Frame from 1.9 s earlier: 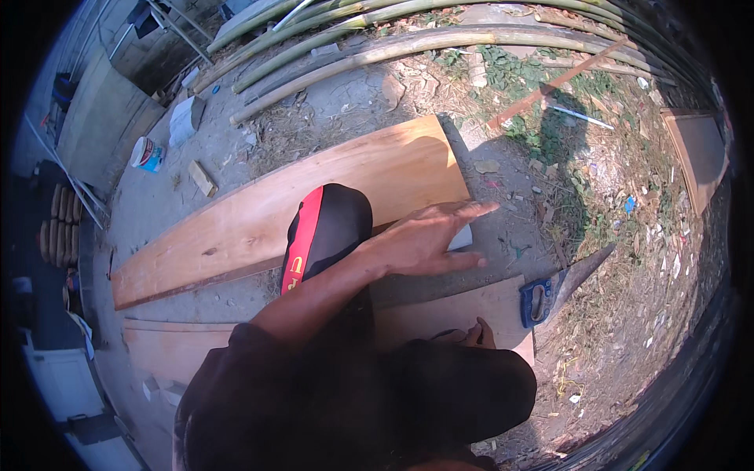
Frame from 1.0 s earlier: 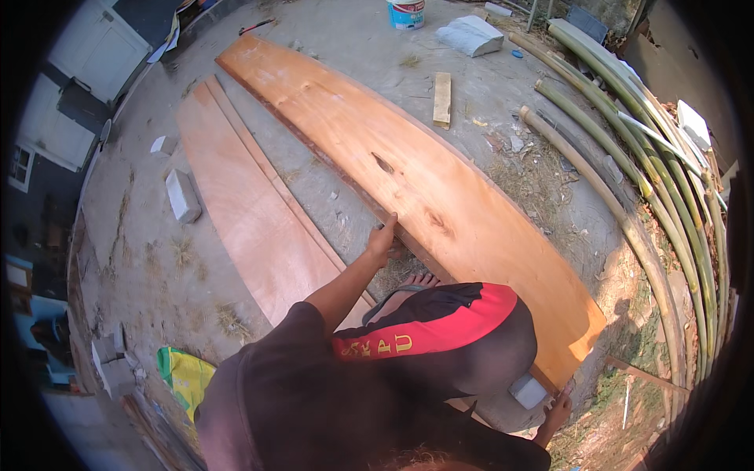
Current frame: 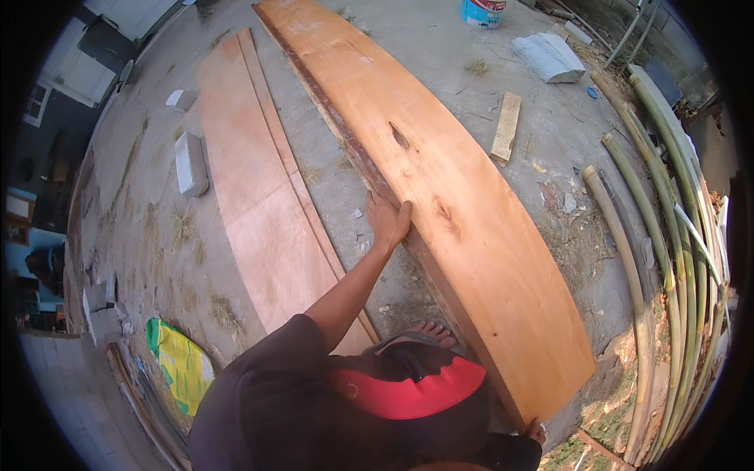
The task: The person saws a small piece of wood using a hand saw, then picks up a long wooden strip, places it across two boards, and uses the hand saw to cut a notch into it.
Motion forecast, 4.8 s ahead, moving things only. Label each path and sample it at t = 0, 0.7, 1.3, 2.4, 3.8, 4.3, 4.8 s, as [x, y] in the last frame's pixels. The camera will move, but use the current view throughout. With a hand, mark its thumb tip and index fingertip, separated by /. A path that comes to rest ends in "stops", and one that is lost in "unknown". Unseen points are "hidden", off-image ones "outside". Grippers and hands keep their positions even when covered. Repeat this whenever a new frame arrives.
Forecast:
long thick orange-brown wooden plank: [438, 171] [442, 209] [453, 202] [449, 191] [521, 392] stops
left hand: [412, 205]/[379, 191] [401, 195]/[360, 188] [412, 206]/[371, 186] [427, 223]/[405, 193] [449, 212]/[446, 186] [592, 374]/[601, 339] [562, 418]/[572, 389]
right hand: [536, 421]/[531, 425] [492, 409]/[513, 401] [500, 417]/[515, 412] [502, 410]/[523, 404] [358, 469]/outside [353, 460]/outside outside

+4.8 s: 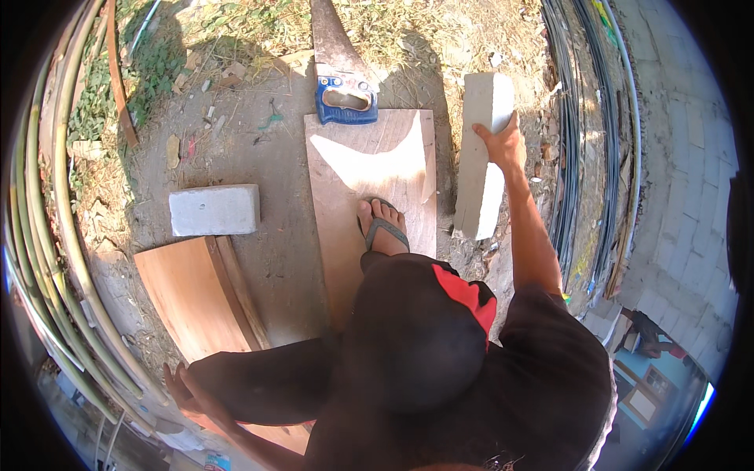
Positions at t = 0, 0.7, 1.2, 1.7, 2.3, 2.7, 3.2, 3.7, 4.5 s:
long narrow white block: [485, 153] [457, 50] stops
left hand: [180, 371]/[173, 364] [260, 427]/[245, 417] outside/[395, 467] [347, 463]/[339, 436] [496, 456]/[488, 437] [536, 442]/[527, 428] [569, 431]/[564, 419] [542, 455]/[540, 446] [582, 401]/[578, 396]
right hand: [474, 127]/[514, 114] [372, 198]/[386, 163] [496, 460]/[490, 451] outside outside outside outside outside [515, 461]/[510, 459]

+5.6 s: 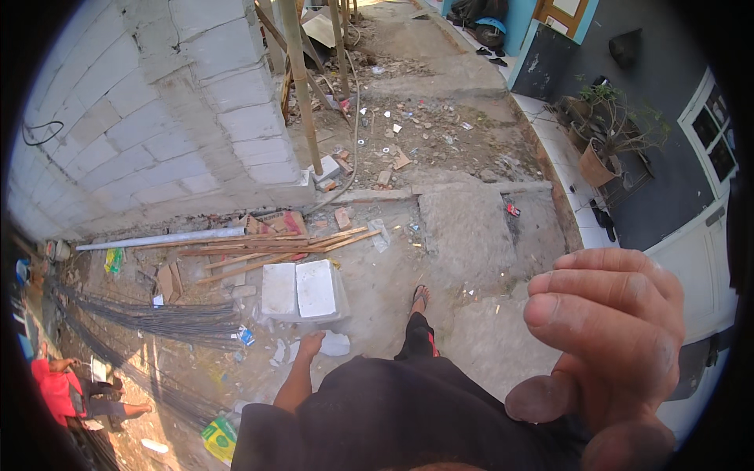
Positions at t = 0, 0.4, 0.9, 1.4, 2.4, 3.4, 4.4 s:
long thin wooden strip: hidden hidden hidden hidden [275, 236] [274, 274] [394, 335]
left hand: [328, 332]/[326, 334] [364, 308]/[364, 315] [371, 292]/[379, 303] [367, 278]/[362, 291] [320, 264]/[306, 280] [358, 289]/[363, 300] [456, 345]/[470, 345]
right hand: [506, 425]/[613, 436] [471, 107]/[465, 82] [463, 242]/[465, 240] [425, 192]/[427, 195] [301, 238]/[303, 231] [367, 248]/[370, 255] [366, 311]/[364, 305]

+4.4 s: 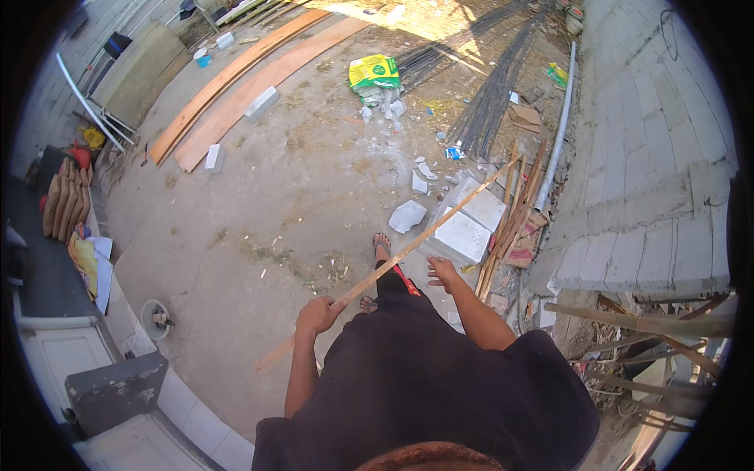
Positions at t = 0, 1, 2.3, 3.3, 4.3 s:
long thin wooden strip: [395, 259] [324, 131] [334, 18] outside outside
left hand: [343, 300]/[331, 312] [230, 177]/[223, 174] [283, 50]/[277, 54] [326, 7]/[325, 6] outside
right hand: [425, 255]/[428, 260] [341, 122]/[336, 129] outside/[358, 7] outside outside

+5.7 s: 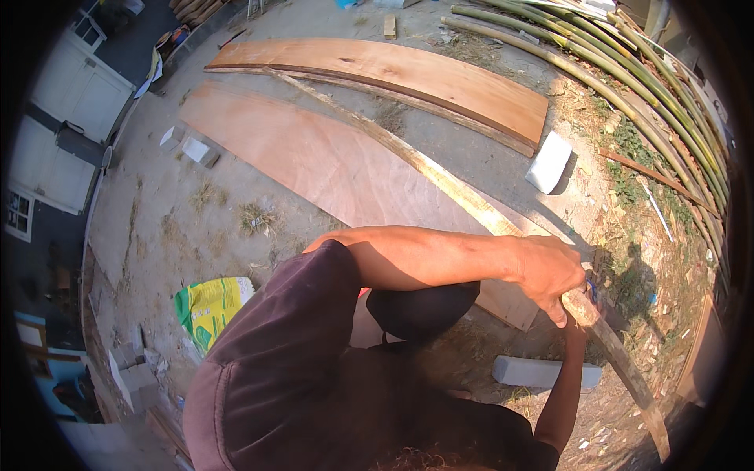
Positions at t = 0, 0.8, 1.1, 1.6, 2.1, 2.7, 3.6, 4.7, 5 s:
long narrow white block: [544, 373] [550, 370] [552, 368] [589, 327] [574, 309] stops
hand saw with blue handle: [589, 286] [525, 453] [525, 453] [525, 453] [525, 453] [525, 453] [525, 453] [547, 465] [629, 459]
long thin wooden strip: [483, 212] [562, 244] [563, 265] [572, 255] [430, 204] [429, 199] [490, 233] [521, 240] [547, 255]
left hand: [557, 321]/[564, 288] [576, 302]/[573, 262] [567, 300]/[558, 263] [573, 288]/[560, 259] [514, 278]/[519, 259] [502, 289]/[485, 264] [496, 241]/[495, 216] [526, 254]/[525, 229] [585, 270]/[569, 248]
right hand: [567, 297]/[581, 283] [546, 375]/[557, 401] [532, 360]/[557, 383] [557, 348]/[594, 345] [548, 371]/[570, 370] [529, 373]/[551, 374] [485, 463]/outside [517, 435]/[524, 446] [572, 461]/[581, 465]

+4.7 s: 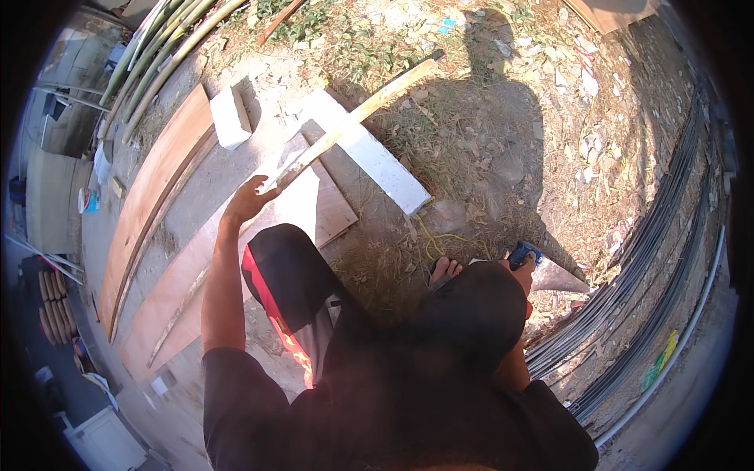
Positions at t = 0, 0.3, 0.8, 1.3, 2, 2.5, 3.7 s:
hand saw with blue handle: [545, 272] [578, 215] [381, 94] [361, 110] [322, 110] [321, 142] [307, 118]
long thin wooden strip: [271, 188] [299, 163] [271, 185] [270, 184] [269, 189] [275, 186] [274, 184]
left hand: [281, 191]/[269, 176] [332, 121]/[311, 129] [342, 119]/[311, 140] [354, 113]/[301, 116] [353, 113]/[296, 120] [356, 120]/[321, 130] [352, 110]/[329, 134]
right hand: [509, 262]/[534, 256] [561, 243]/[581, 229] [432, 167]/[442, 130] [407, 177]/[412, 138] [396, 161]/[395, 125] [439, 206]/[438, 167] [412, 159]/[407, 125]

